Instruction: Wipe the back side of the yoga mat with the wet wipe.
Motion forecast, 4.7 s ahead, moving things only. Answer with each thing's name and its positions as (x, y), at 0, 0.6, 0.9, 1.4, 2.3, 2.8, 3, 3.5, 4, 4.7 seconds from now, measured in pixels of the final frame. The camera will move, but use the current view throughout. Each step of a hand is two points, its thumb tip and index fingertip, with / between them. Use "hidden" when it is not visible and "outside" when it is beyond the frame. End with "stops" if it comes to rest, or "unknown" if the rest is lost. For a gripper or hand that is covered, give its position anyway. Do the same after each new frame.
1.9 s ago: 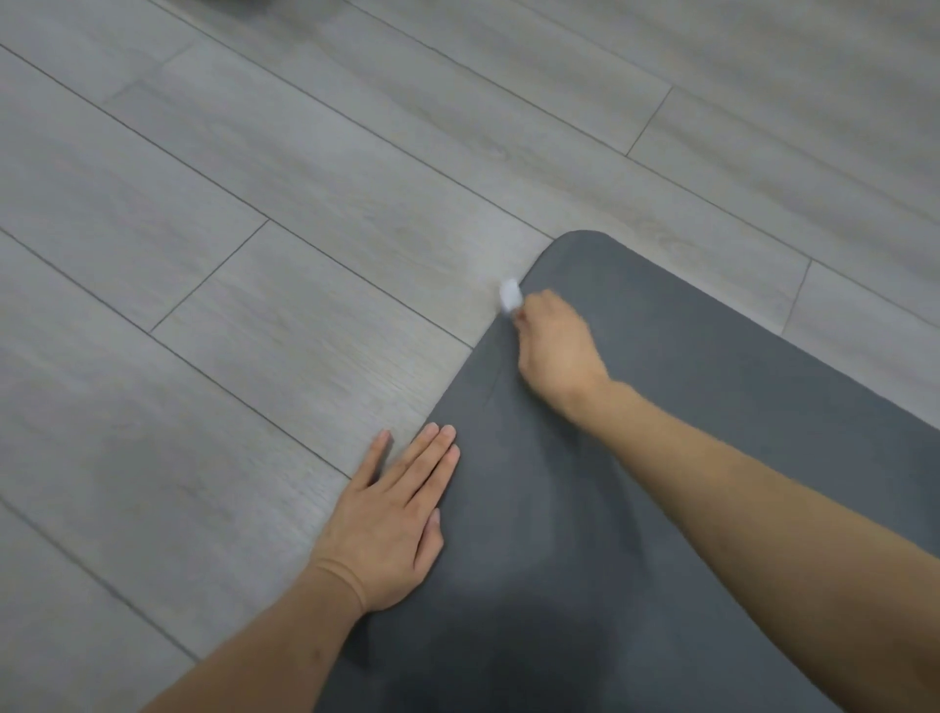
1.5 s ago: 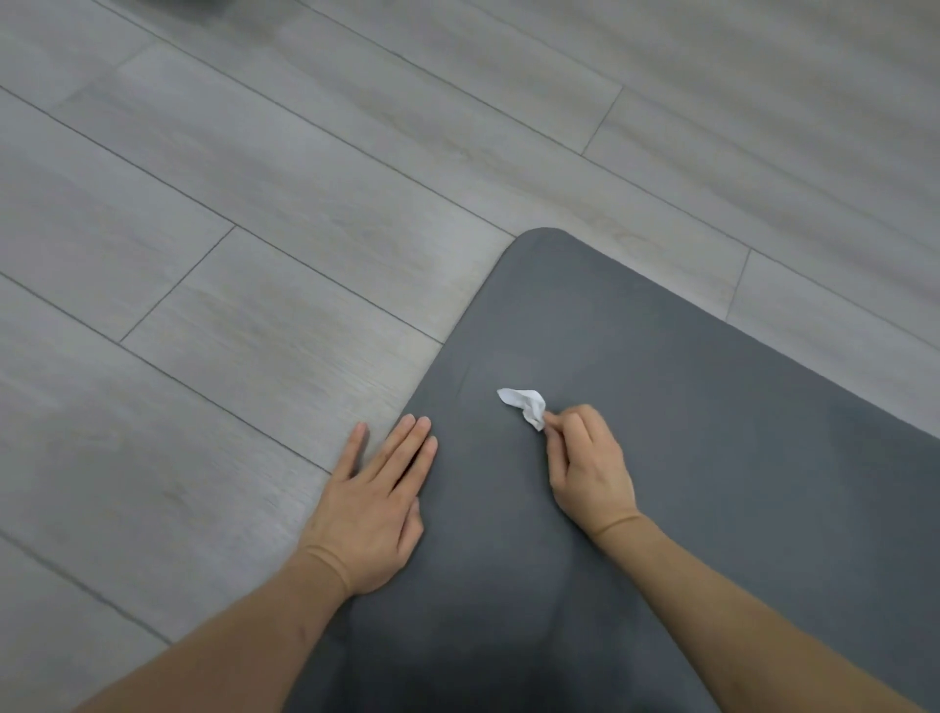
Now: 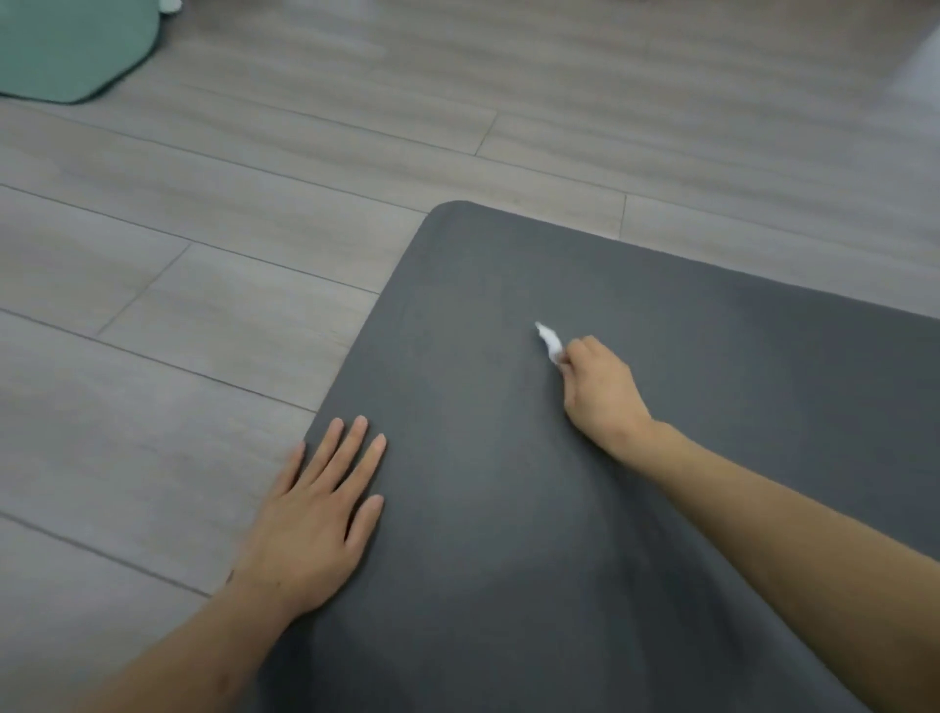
white wet wipe: (551, 343) (452, 480) (495, 340) (436, 385) (380, 360) (332, 364) (382, 288) (429, 337) (530, 382) (444, 624)
left hand: (368, 494)/(370, 439) (360, 484)/(358, 433) (343, 483)/(348, 433) (323, 482)/(323, 436) (322, 491)/(325, 438) (324, 489)/(325, 437) (325, 488)/(326, 436) (333, 483)/(325, 437) (387, 558)/(380, 497) (364, 606)/(364, 531)
right hand: (572, 369)/(572, 372) (491, 514)/(486, 510) (509, 364)/(506, 361) (457, 411)/(458, 414) (407, 383)/(396, 377) (358, 384)/(351, 385) (412, 289)/(407, 286) (462, 338)/(461, 340) (560, 390)/(561, 393) (481, 668)/(467, 651)

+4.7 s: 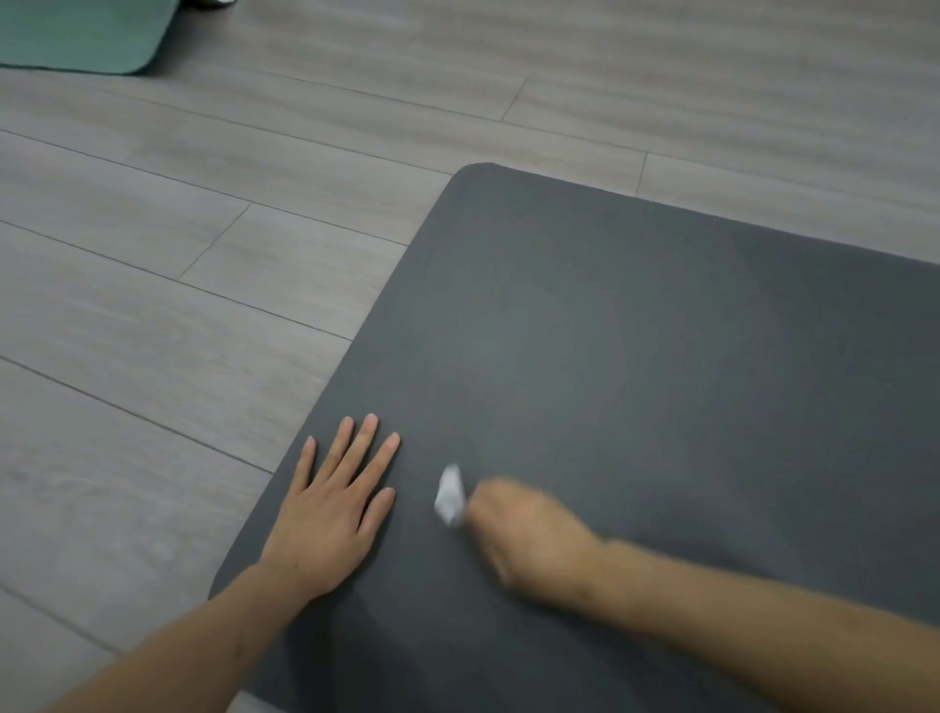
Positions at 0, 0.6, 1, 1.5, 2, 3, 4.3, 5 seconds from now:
white wet wipe: (449, 497) (468, 540) (420, 544) (374, 538) (349, 503) (321, 369) (442, 394) outside
left hand: (387, 484)/(389, 432) (381, 492)/(387, 439) (345, 496)/(351, 444) (342, 495)/(344, 447) (318, 496)/(320, 447) (313, 494)/(309, 442) (321, 508)/(329, 460) (365, 554)/(374, 492)
right hand: (478, 531)/(467, 518) (519, 553)/(519, 551) (453, 569)/(436, 552) (403, 567)/(377, 540) (384, 524)/(374, 517) (350, 383)/(345, 380) (468, 418)/(465, 418) outside

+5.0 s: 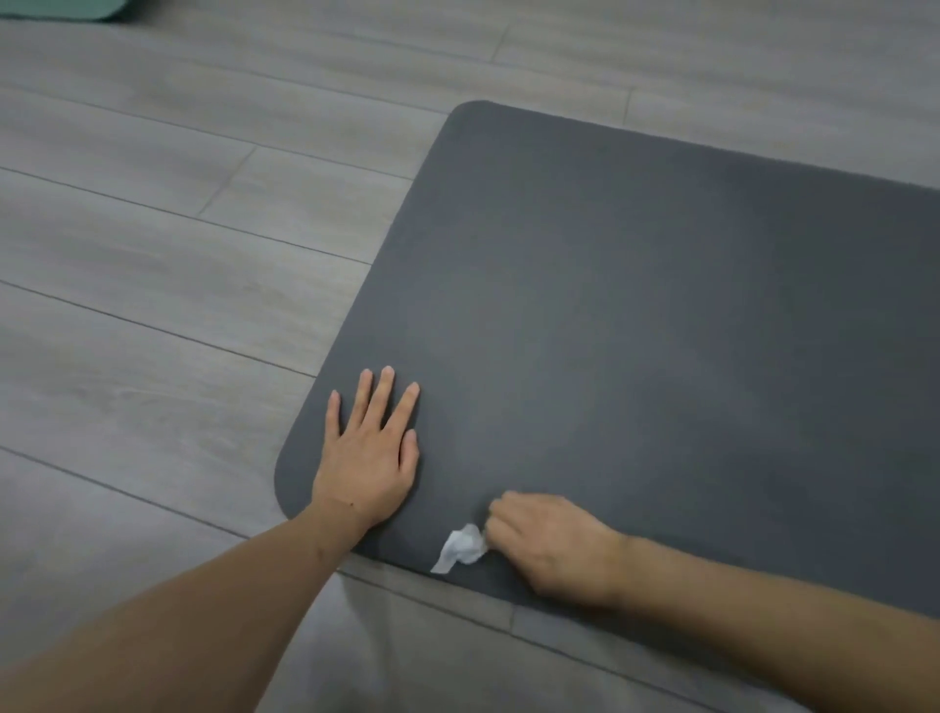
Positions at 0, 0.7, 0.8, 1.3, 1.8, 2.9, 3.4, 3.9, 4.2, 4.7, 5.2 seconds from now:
white wet wipe: (463, 547) (498, 361) (487, 366) (445, 362) (404, 370) (288, 482) (290, 410) (279, 494) (268, 432) (395, 370) (507, 370)
left hand: (408, 431)/(408, 385) (396, 461)/(394, 408) (390, 457)/(393, 409) (340, 463)/(343, 413) (324, 472)/(318, 424) (268, 474)/(272, 427) (265, 477)/(262, 428) (243, 487)/(250, 446) (220, 523)/(228, 477) (323, 485)/(332, 450) (440, 426)/(446, 400)
right hand: (509, 542)/(511, 546) (528, 367)/(530, 370) (516, 395)/(510, 385) (475, 395)/(465, 377) (438, 393)/(430, 384) (335, 492)/(315, 489) (325, 432)/(303, 417) (327, 495)/(326, 494) (308, 442)/(305, 444) (432, 379)/(429, 385) (539, 380)/(547, 384)

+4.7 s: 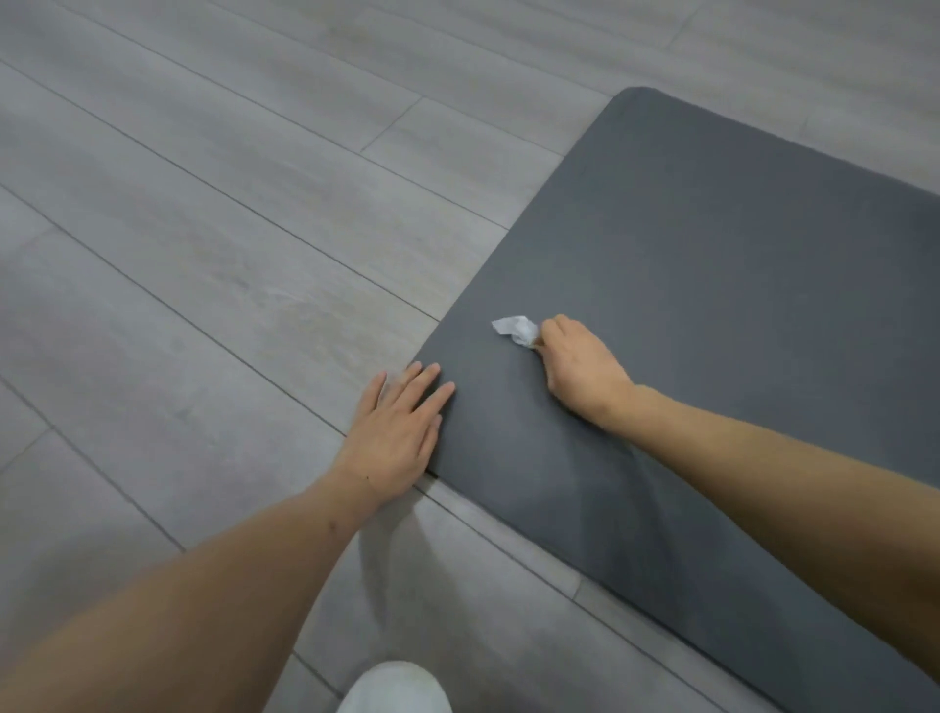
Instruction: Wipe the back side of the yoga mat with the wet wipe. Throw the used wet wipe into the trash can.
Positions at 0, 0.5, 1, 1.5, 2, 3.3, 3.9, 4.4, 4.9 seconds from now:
white wet wipe: (519, 331) (627, 359) (638, 474) hidden hidden hidden hidden hidden hidden
left hand: (434, 415)/(442, 388) (550, 393)/(556, 372) (566, 442)/(568, 397) unknown
right hand: (550, 348)/(548, 353) (657, 377)/(665, 383) (676, 484)/(672, 481) unknown

